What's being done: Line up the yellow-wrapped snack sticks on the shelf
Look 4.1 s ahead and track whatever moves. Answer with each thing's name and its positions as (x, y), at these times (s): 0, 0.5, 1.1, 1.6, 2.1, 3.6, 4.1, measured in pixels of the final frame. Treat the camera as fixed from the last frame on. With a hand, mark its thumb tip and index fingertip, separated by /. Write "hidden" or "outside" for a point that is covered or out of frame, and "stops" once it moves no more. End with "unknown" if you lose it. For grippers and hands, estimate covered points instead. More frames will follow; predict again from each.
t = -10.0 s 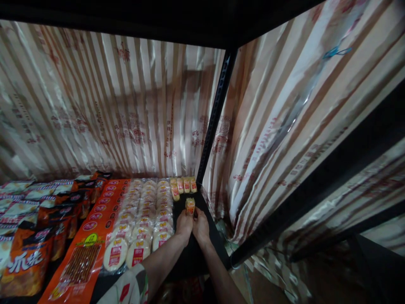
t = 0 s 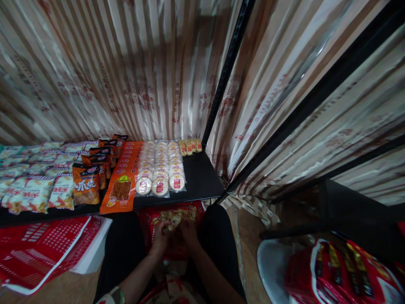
yellow-wrapped snack stick: (173, 223) (177, 223) (179, 222) (183, 220) (185, 217) (190, 207) (195, 198)
left hand: (172, 230)/(170, 225) (171, 234)/(173, 226) (176, 230)/(177, 223) (185, 229)/(180, 220) (182, 221)/(181, 219) (187, 195)/(185, 206) (196, 188)/(193, 198)

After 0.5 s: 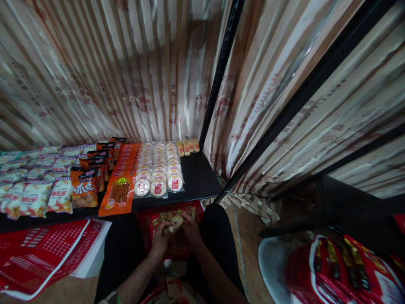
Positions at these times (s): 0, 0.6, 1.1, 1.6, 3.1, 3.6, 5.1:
yellow-wrapped snack stick: (175, 224) (178, 223) (181, 220) (183, 217) (187, 206) (193, 198) (198, 162)
left hand: (170, 235)/(172, 226) (174, 230)/(176, 223) (183, 228)/(179, 220) (180, 221)/(180, 219) (184, 195)/(183, 206) (193, 187)/(190, 197) (196, 167)/(199, 165)

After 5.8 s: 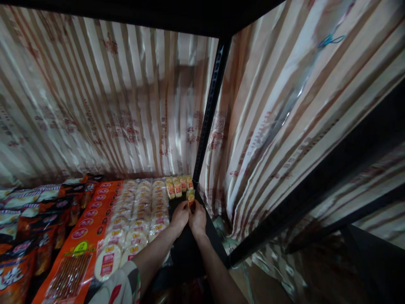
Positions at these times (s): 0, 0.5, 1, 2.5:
yellow-wrapped snack stick: (190, 198) (188, 191) (187, 188) (185, 187)
left hand: (188, 209)/(192, 202) (188, 203)/(188, 196) (184, 203)/(183, 195) (186, 198)/(189, 196)
right hand: (192, 208)/(194, 200) (191, 202)/(193, 194) (187, 195)/(190, 190) (189, 197)/(189, 189)

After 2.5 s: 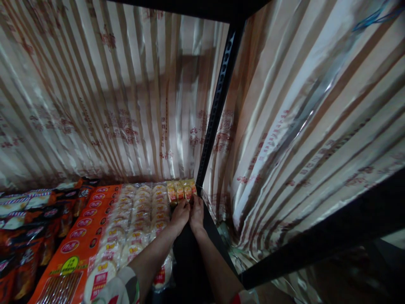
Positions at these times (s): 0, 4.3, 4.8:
right hand: (192, 204)/(192, 194) outside outside

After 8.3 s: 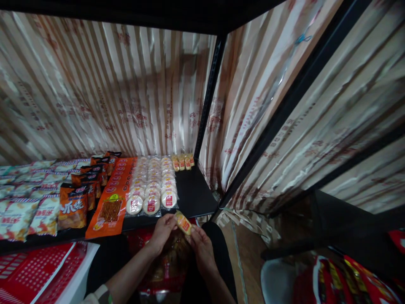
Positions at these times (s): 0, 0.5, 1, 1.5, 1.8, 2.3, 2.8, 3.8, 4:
yellow-wrapped snack stick: (184, 223) (187, 213) (190, 207) (193, 200) (195, 195) (195, 191) (196, 183) (197, 169) (197, 167)
left hand: (179, 217)/(179, 219) (189, 216)/(184, 218) (188, 212)/(188, 213) (190, 204)/(191, 204) (192, 199)/(193, 199) (192, 194)/(193, 192) (193, 187)/(195, 186) unknown
right hand: (192, 228)/(190, 226) (194, 220)/(195, 219) (197, 216)/(197, 210) (195, 207)/(196, 200) (196, 203)/(197, 196) (197, 197)/(198, 192) (197, 191)/(198, 185) (198, 174)/(199, 170) (197, 172)/(199, 169)

